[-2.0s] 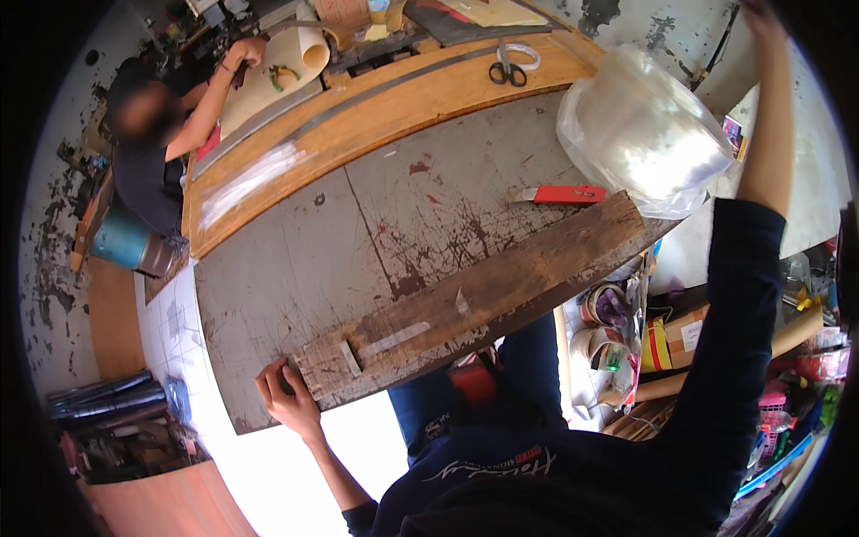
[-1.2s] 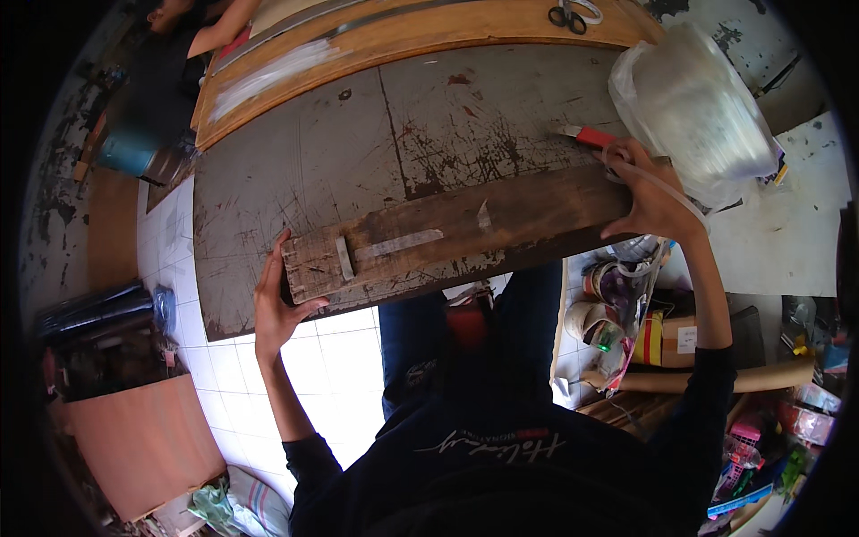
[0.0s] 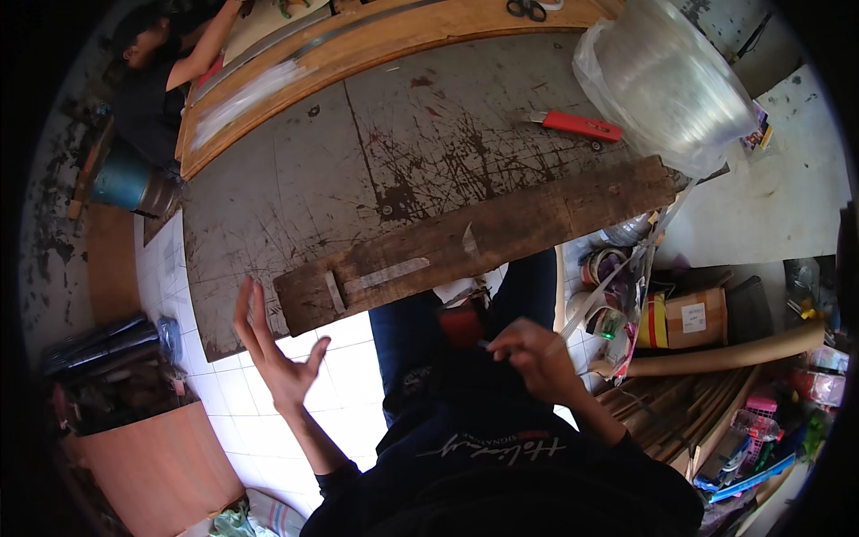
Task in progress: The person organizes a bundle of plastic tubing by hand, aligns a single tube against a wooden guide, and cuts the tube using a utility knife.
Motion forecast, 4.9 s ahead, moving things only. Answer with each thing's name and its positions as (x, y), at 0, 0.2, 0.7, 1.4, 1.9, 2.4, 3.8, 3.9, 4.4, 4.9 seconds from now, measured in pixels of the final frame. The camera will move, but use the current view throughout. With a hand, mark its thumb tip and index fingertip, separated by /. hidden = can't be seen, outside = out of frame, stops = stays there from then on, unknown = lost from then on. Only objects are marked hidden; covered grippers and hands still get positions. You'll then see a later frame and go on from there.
clear plastic tube length: (577, 320) (549, 351) (546, 348) (474, 404) (450, 332) (429, 310) (378, 291) (378, 290) (426, 278) (458, 264)
left hand: (335, 330)/(262, 287) (484, 408)/(486, 339) (481, 387)/(484, 391) (336, 433)/(343, 422) (365, 384)/(358, 372) (404, 331)/(393, 326) (358, 322)/(347, 321) (359, 323)/(348, 318) (369, 323)/(353, 306) (368, 322)/(344, 303)
right hand: (503, 364)/(493, 340) (453, 407)/(446, 385) (576, 386)/(554, 329) (726, 279)/(737, 293) (610, 251)/(609, 238) (444, 316)/(425, 269) (390, 281)/(398, 277) (390, 281)/(398, 277) (509, 256)/(510, 230) (630, 199)/(636, 193)

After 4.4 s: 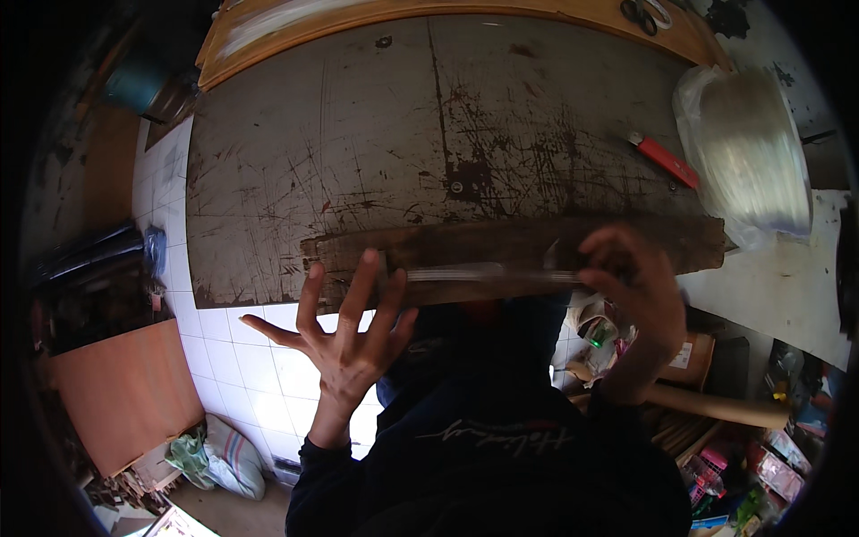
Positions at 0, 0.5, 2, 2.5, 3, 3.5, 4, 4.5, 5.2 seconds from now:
red utility knife: (664, 160) (664, 160) (653, 152) (642, 307) (634, 301) (633, 300) (632, 299) (681, 319) (652, 269)
clear plastic tube length: (490, 274) (522, 265) (513, 266) (512, 276) (512, 277) (508, 279) (508, 282) (510, 271) (508, 268)
left hand: (406, 301)/(396, 282) (409, 303)/(386, 277) (608, 288)/(634, 262) (603, 288)/(631, 259) (603, 288)/(631, 260) (623, 286)/(627, 261) (623, 287)/(622, 269) (624, 268)/(622, 260) (613, 272)/(625, 250)
right hand: (581, 277)/(589, 250) (687, 250)/(695, 247) (651, 158)/(655, 135) (630, 322)/(643, 310) (628, 318)/(640, 315) (624, 320)/(640, 317) (620, 317)/(639, 318) (651, 316)/(670, 312) (634, 272)/(647, 257)

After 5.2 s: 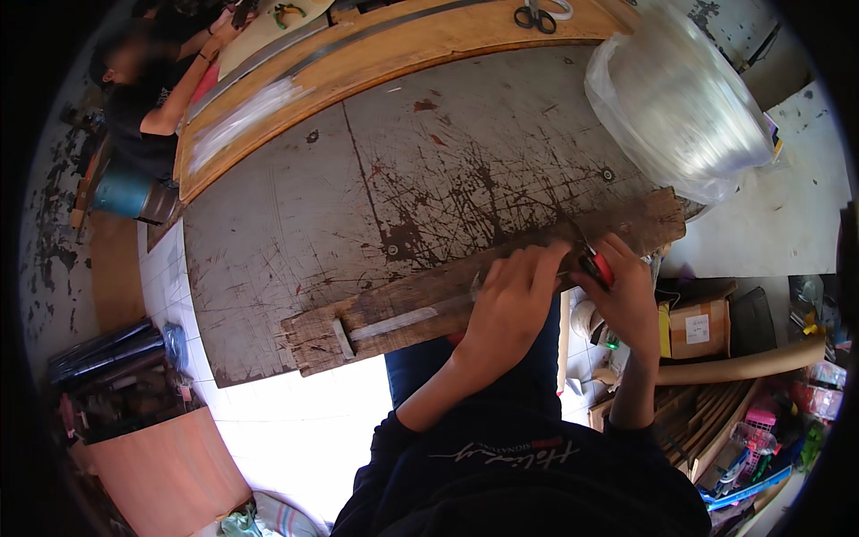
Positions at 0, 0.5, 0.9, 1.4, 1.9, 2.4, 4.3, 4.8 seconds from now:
red utility knife: (599, 266) (627, 100) (696, 247) (688, 249) (669, 261) (664, 266) (680, 253) (705, 302)
clear plastic tube length: (454, 306) (484, 159) hidden hidden hidden hidden hidden hidden
left hand: (556, 281)/(558, 258) (375, 248)/(352, 224) (469, 274)/(447, 243) (504, 322)/(491, 248) (485, 307)/(491, 237) (485, 309)/(489, 237) (486, 306)/(482, 238) (527, 376)/(535, 338)
right hand: (581, 274)/(591, 256) (629, 113)/(631, 100) (711, 212)/(709, 212) (688, 228)/(682, 228) (675, 229)/(673, 229) (673, 232)/(667, 236) (697, 218)/(694, 216) (703, 272)/(697, 263)

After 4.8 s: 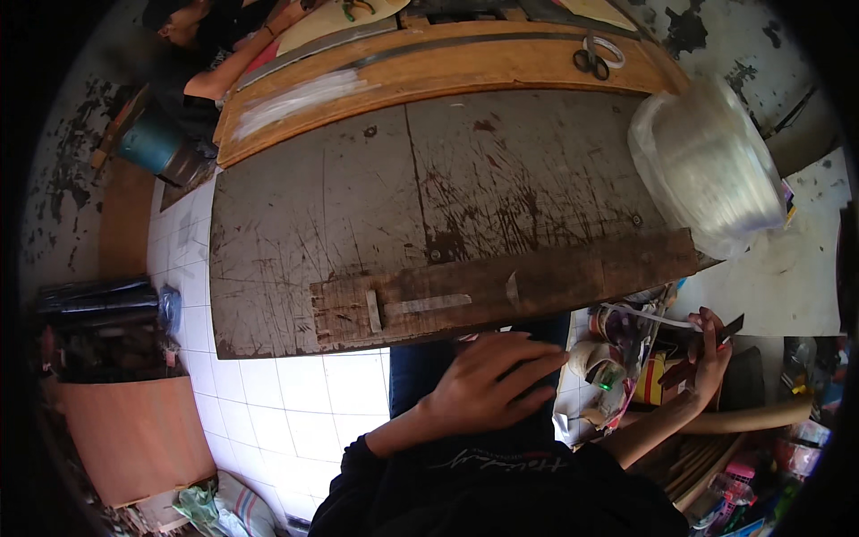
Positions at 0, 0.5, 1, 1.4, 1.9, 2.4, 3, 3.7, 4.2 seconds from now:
red utility knife: (705, 346) (713, 343) (725, 291) (592, 319) (524, 286) (471, 318) (463, 309) (461, 310) (563, 287)
clear plastic tube length: (644, 315) (612, 364) (515, 303) (505, 329) (457, 308) (421, 311) (418, 310) (421, 307) (466, 300)
left hand: (545, 389)/(562, 353) (514, 394)/(518, 382) (403, 352)/(384, 349) (453, 344)/(439, 338) (419, 325)/(403, 320) (376, 328)/(364, 319) (391, 334)/(384, 326) (395, 334)/(389, 319) (407, 339)/(393, 311)
right hand: (706, 319)/(701, 310) (724, 312)/(721, 297) (709, 276)/(724, 273) (545, 328)/(549, 316) (514, 284)/(522, 243) (439, 322)/(448, 317) (444, 310)/(451, 312) (433, 318)/(439, 297) (529, 292)/(536, 292)

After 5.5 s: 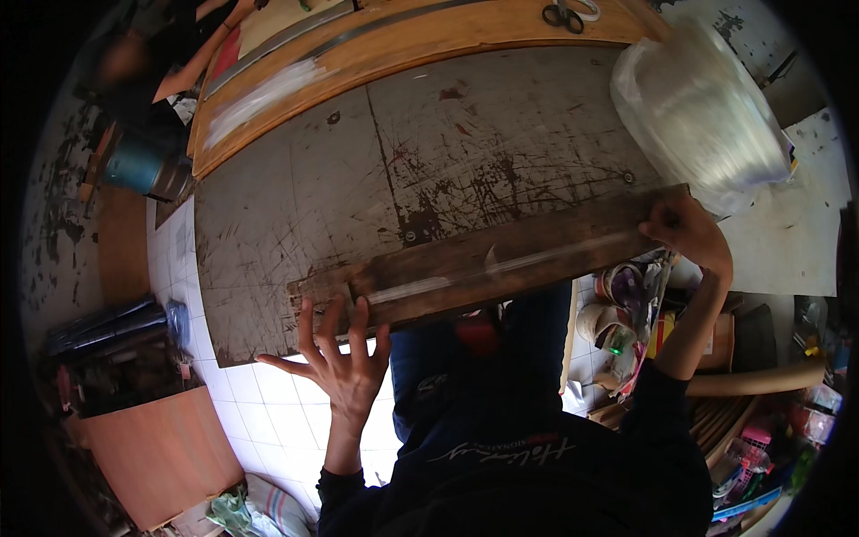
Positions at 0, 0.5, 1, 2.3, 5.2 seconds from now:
red utility knife: (670, 219) (667, 219) (709, 300) (614, 290) (616, 242)
left hand: (381, 320)/(365, 303) (558, 302)/(562, 261) (570, 280)/(589, 248) (568, 281)/(587, 249) (574, 253)/(583, 230)
right hand: (643, 226)/(657, 229) (640, 227)/(658, 236) (744, 247)/(735, 243) (606, 312)/(622, 311) (593, 256)/(604, 236)

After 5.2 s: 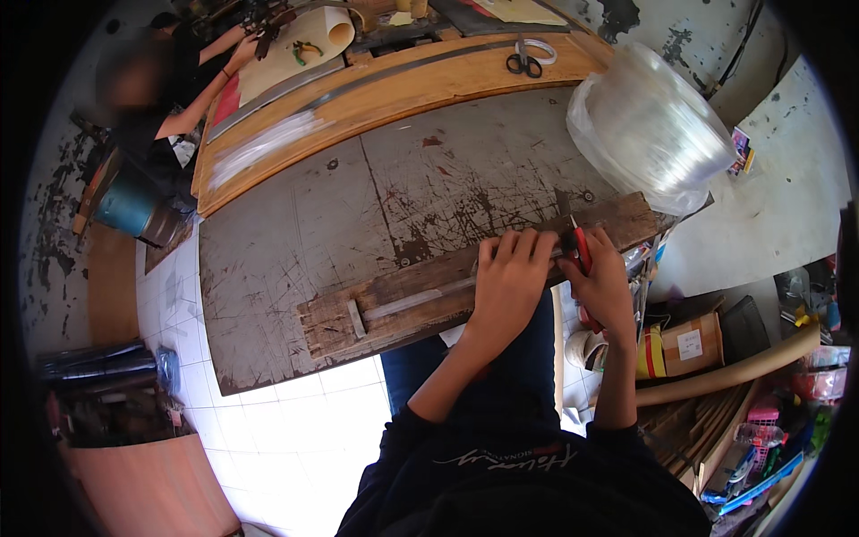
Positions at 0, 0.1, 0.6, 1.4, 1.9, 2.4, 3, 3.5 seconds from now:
red utility knife: (581, 248) (581, 246) (571, 250) (556, 127) (679, 240) (671, 306) (687, 246) (508, 307)
clear plastic tube length: (454, 287) (452, 288) (447, 289) (430, 199) (360, 224) stops
clear plastic tube length: hidden hidden hidden hidden hidden (614, 295) (509, 317) (453, 328)
left hand: (546, 263)/(550, 240) (541, 272)/(549, 243) (527, 276)/(534, 244) (331, 238)/(322, 210) (365, 313)/(353, 287) (568, 350)/(573, 303) (379, 374)/(371, 370) (432, 330)/(416, 330)
right hand: (563, 263)/(571, 245) (562, 264)/(569, 246) (558, 270)/(563, 250) (553, 144)/(549, 133) (669, 222)/(673, 225) (678, 270)/(672, 269) (668, 239)/(670, 236) (464, 328)/(469, 309)

